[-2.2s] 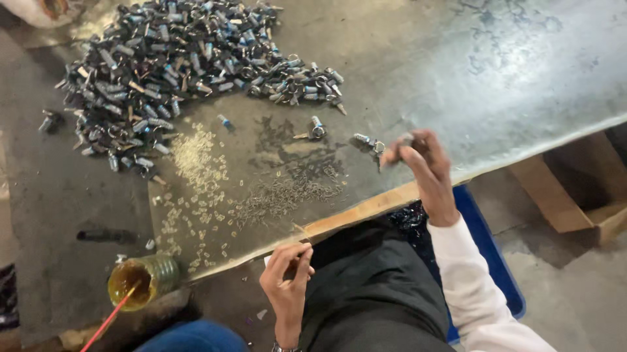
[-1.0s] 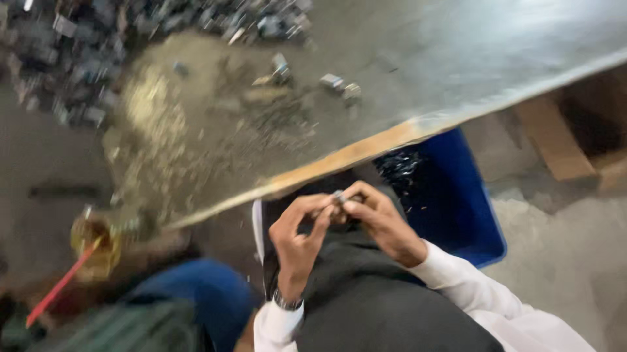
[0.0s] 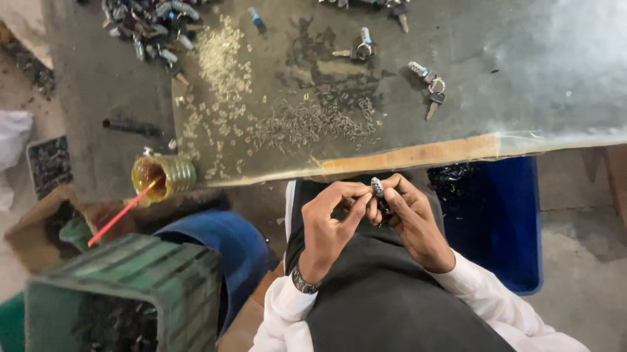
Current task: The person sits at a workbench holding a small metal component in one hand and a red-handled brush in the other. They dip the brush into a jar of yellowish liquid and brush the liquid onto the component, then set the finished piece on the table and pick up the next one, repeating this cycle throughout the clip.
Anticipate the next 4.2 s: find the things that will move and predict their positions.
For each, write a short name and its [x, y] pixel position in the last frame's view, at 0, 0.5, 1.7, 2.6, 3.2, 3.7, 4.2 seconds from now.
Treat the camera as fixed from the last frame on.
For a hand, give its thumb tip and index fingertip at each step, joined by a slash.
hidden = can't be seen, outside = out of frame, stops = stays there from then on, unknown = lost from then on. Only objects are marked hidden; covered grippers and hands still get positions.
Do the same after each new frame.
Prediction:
red-handled brush: [123, 212] [123, 212] [123, 212] [137, 218] [236, 212] [266, 206] [270, 204]
metal lock cylinder with keys: [377, 189] [366, 187] [357, 215] [341, 198] [333, 196] [338, 195] [338, 194]
left hand: [365, 195]/[362, 189] [356, 192]/[355, 187] [215, 199]/[213, 197] [127, 221]/[133, 217] [207, 214]/[223, 210] [237, 204]/[251, 203] [243, 202]/[257, 201]
right hand: [390, 188]/[376, 191] [378, 190]/[371, 190] [358, 220]/[354, 211] [345, 207]/[344, 200] [340, 206]/[342, 201] [346, 203]/[348, 198] [346, 202]/[348, 198]

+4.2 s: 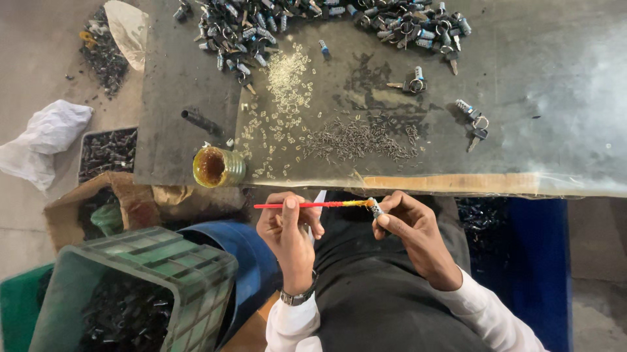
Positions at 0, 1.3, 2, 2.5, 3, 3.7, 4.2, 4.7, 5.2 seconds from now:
red-handled brush: [313, 204] [172, 191] stops
metal lock cylinder with keys: [472, 115] [472, 115] [519, 164] [428, 228] [442, 211] [420, 210] [420, 216] [418, 216] [413, 224]
left hand: [290, 198]/[300, 201] [304, 181]/[308, 179] [415, 121]/[417, 110] [412, 198]/[409, 171] [408, 193]/[406, 177] [407, 214]/[404, 207] [409, 219]/[406, 213] [409, 219]/[405, 213] [224, 201]/[213, 201]
right hand: [382, 217]/[384, 214] [511, 214]/[520, 207] [491, 176]/[514, 169] [434, 228]/[421, 233] [444, 215]/[435, 217] [415, 220]/[423, 213] [412, 229]/[428, 219] [415, 224]/[427, 219] [415, 233]/[424, 227]

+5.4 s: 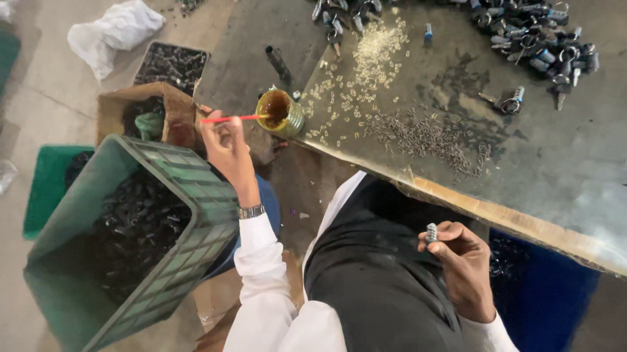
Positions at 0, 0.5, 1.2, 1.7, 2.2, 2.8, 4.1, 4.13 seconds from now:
red-handled brush: [236, 118] [290, 144] [375, 174] [367, 172] [218, 139] [236, 118] stops
metal lock cylinder with keys: [432, 234] [409, 212] [428, 210] [429, 209] [523, 264] hidden hidden hidden
metal lock cylinder with keys: [513, 102] [513, 102] [513, 102] [513, 102] [513, 102] [513, 102] [491, 246] [489, 244]
left hand: [231, 115]/[216, 109] [243, 145]/[252, 144] [334, 162]/[339, 162] [326, 161]/[332, 160] [194, 148]/[199, 147] [393, 177]/[393, 172] [449, 210]/[458, 198] [447, 209]/[458, 199]
right hand: [431, 243]/[437, 240] [417, 220]/[418, 219] [437, 216]/[434, 215] [437, 215]/[437, 213] [521, 275]/[526, 272] [513, 150]/[531, 143] [482, 249]/[476, 239] [480, 246]/[475, 236]

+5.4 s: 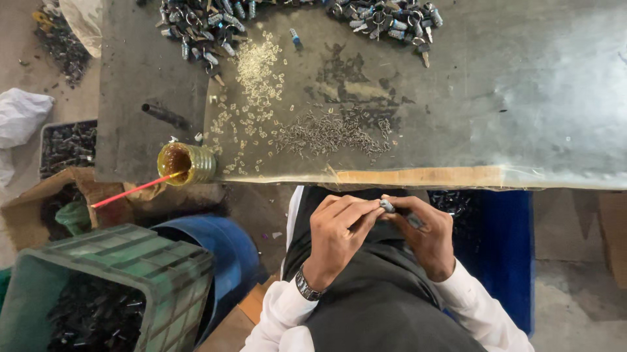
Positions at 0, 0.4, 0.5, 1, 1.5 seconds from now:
red-handled brush: [137, 190] [137, 190] [137, 190] [146, 185] [206, 204]
metal lock cylinder with keys: [387, 206] [381, 227] [382, 227] [366, 220] [353, 205]
left hand: [380, 210]/[376, 204] [360, 219]/[361, 217] [314, 208]/[320, 211] [142, 183]/[144, 180] [183, 209]/[193, 204]
right hand: [386, 215]/[389, 199] [382, 234]/[379, 224] [382, 234]/[377, 225] [370, 228]/[360, 214] [361, 215]/[361, 210]

